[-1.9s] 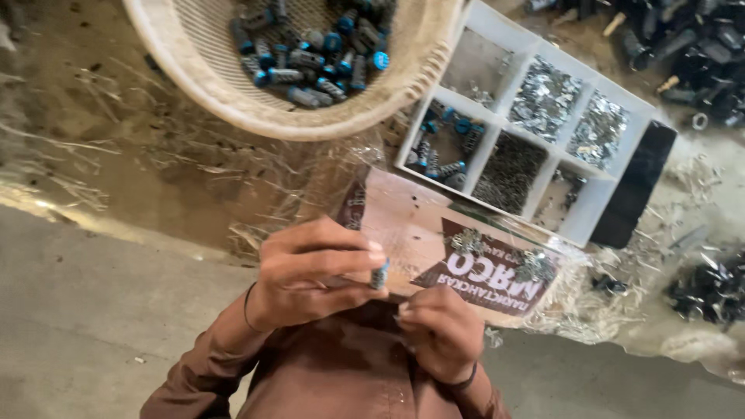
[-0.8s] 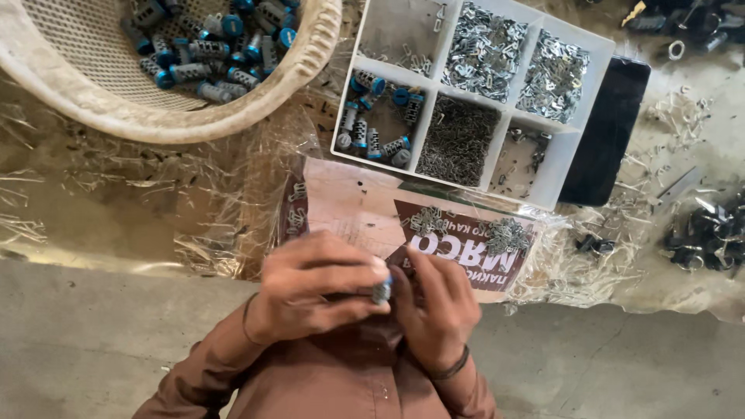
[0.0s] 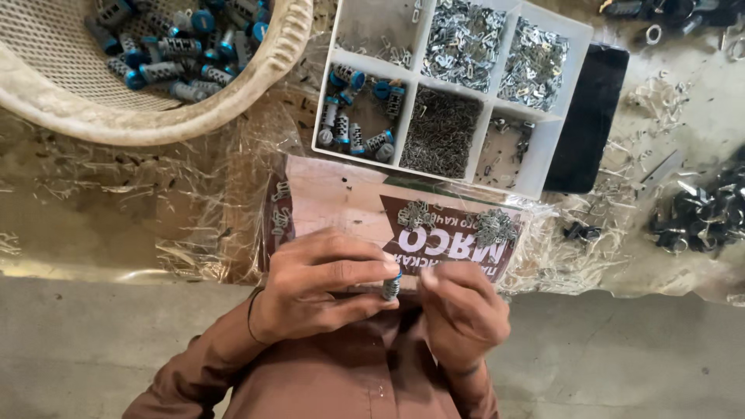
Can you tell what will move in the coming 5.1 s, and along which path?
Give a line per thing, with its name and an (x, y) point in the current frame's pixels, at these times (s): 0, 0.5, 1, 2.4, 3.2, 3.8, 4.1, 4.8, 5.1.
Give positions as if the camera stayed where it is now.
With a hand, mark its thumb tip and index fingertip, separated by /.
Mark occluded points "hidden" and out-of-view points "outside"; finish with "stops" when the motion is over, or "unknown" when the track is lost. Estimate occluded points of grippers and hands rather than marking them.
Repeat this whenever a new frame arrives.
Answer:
grey lock cylinder with blue cap: (391, 285) (404, 294) (412, 303) (454, 290) hidden hidden hidden hidden hidden
left hand: (381, 300)/(389, 266) (400, 314)/(404, 272) (402, 314)/(419, 282) (435, 296)/(452, 279) (391, 251)/(388, 224) (402, 249)/(402, 230) (396, 245)/(391, 228) (390, 240)/(388, 227) (326, 169)/(349, 137)
right hand: (421, 282)/(432, 279) (409, 299)/(426, 295) (416, 300)/(423, 282) (455, 291)/(472, 276) (682, 189)/(668, 138) (508, 260)/(529, 246) (477, 285)/(496, 278) (462, 279)/(478, 268) (482, 290)/(482, 270)

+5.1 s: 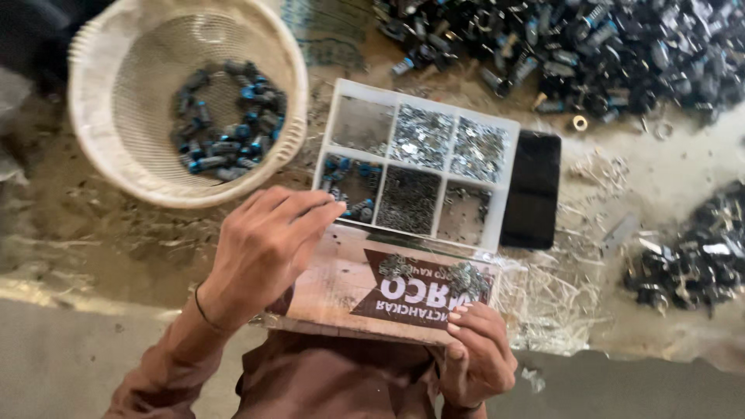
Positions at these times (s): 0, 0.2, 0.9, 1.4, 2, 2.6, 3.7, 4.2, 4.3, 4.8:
grey lock cylinder with blue cap: hidden hidden hidden hidden (413, 259) (415, 250) (403, 209) (407, 213) stops
left hand: (320, 234)/(335, 210) (323, 219)/(345, 187) (344, 176)/(343, 171) (344, 183)/(346, 179) (414, 272)/(405, 259) (396, 264)/(418, 230) (399, 230)/(398, 188) (403, 231)/(401, 192) (403, 230)/(401, 193) (403, 231)/(405, 198)
right hand: (452, 338)/(455, 322) (446, 319)/(451, 306) (397, 300)/(404, 293) (403, 288)/(412, 283) (421, 266)/(421, 245) (422, 252)/(430, 208) (418, 217)/(417, 210) (422, 214)/(421, 216) (422, 214)/(421, 214) (418, 222)/(417, 217)

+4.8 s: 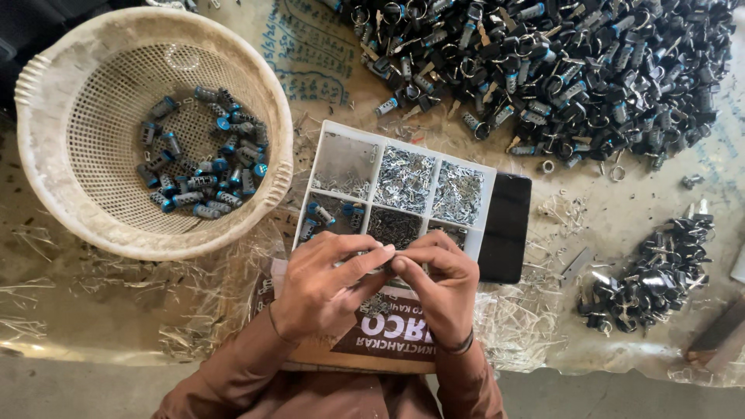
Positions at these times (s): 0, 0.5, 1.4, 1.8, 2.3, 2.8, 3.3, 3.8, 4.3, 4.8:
grey lock cylinder with blue cap: (389, 263) (389, 267) (384, 256) (382, 257) (380, 258) (380, 255) stops
left hand: (384, 275)/(389, 250) (387, 283)/(390, 249) (384, 274)/(383, 240) (381, 274)/(379, 237) (377, 268)/(380, 236) (374, 268)/(378, 235) (377, 269)/(379, 237) (379, 270)/(378, 238) (376, 266)/(371, 236) (372, 266)/(377, 238)
right hand: (398, 261)/(397, 256) (397, 262)/(400, 258) (394, 232)/(394, 221) (395, 254)/(396, 249) (387, 258)/(392, 247) (390, 252)/(394, 247) (394, 252)/(395, 246) (398, 239)/(405, 224) (403, 241)/(401, 240) (391, 257)/(392, 244)

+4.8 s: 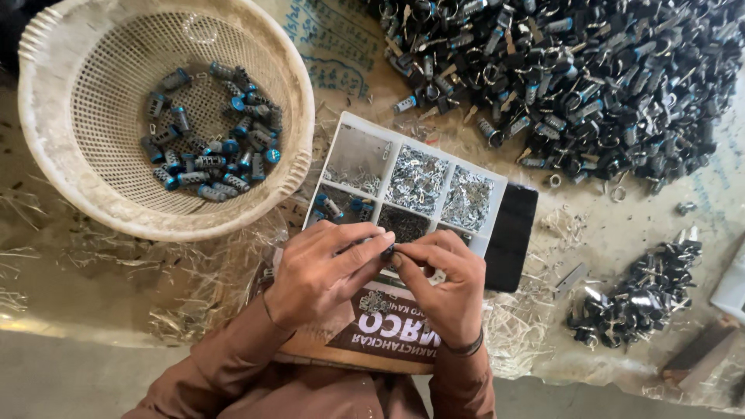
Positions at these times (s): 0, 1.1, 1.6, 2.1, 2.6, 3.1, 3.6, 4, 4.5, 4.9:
grey lock cylinder with blue cap: (388, 251) (385, 248) (386, 250) (388, 256) (384, 251) (385, 254) (385, 254) (385, 255) (370, 296) (350, 269)
left hand: (378, 265)/(388, 237) (380, 263)/(384, 231) (379, 261)/(387, 230) (382, 263)/(390, 234) (376, 262)/(385, 230) (379, 262)/(386, 234) (380, 266)/(384, 234) (378, 267)/(385, 237) (364, 303)/(368, 272) (347, 289)/(350, 253)
right hand: (397, 256)/(399, 244) (408, 252)/(406, 254) (398, 257)/(403, 251) (398, 259)/(401, 249) (395, 258)/(397, 249) (396, 256)/(400, 250) (409, 256)/(406, 253) (396, 263)/(399, 255) (395, 314)/(393, 288) (587, 309)/(610, 295)

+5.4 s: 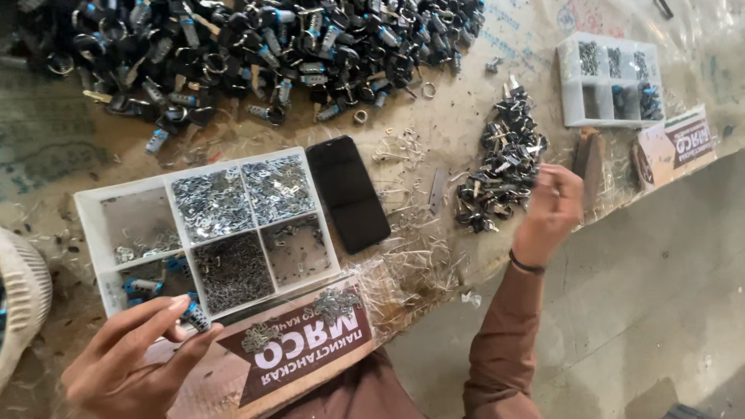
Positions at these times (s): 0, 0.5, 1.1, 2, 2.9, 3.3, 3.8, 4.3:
grey lock cylinder with blue cap: (196, 315) (181, 331) (358, 406) outside (291, 406) (286, 402) outside outside
black-headed keys on a ring: (459, 224) (442, 252) (424, 265) stops
left hand: (207, 332)/(182, 297) (205, 335)/(161, 317) (352, 414)/(351, 393) outside/(185, 418) outside/(275, 390) (291, 417)/(273, 388) outside outside
right hand: (542, 171)/(540, 169) (417, 248)/(425, 243) (374, 409)/(368, 390) (285, 406)/(297, 333) (318, 386)/(324, 387) (311, 381)/(301, 385) outside/(232, 401) outside/(185, 396)

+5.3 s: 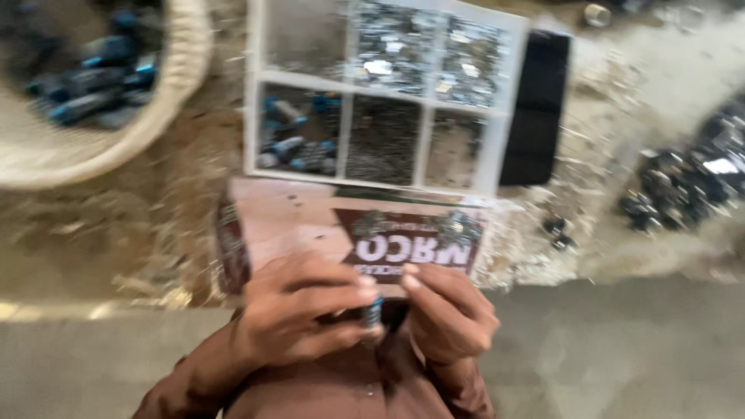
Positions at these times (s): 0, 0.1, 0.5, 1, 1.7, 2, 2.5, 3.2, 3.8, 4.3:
grey lock cylinder with blue cap: (371, 312) (375, 302) (377, 296) (384, 297) (389, 303) (366, 286) (384, 297) (394, 297) (390, 288) (391, 291)
left hand: (366, 326)/(364, 290) (370, 319)/(369, 283) (375, 314)/(372, 281) (380, 316)/(380, 281) (379, 317)/(387, 287) (363, 303)/(359, 269) (381, 311)/(380, 278) (386, 312)/(398, 279) (386, 304)/(391, 271) (387, 305)/(392, 272)
right hand: (417, 279)/(415, 273) (417, 272)/(417, 269) (410, 283)/(414, 273) (413, 290)/(421, 287) (401, 304)/(406, 280) (368, 292)/(394, 236) (403, 310)/(407, 309) (410, 291)/(408, 293) (394, 280)/(431, 229) (394, 320)/(402, 314)

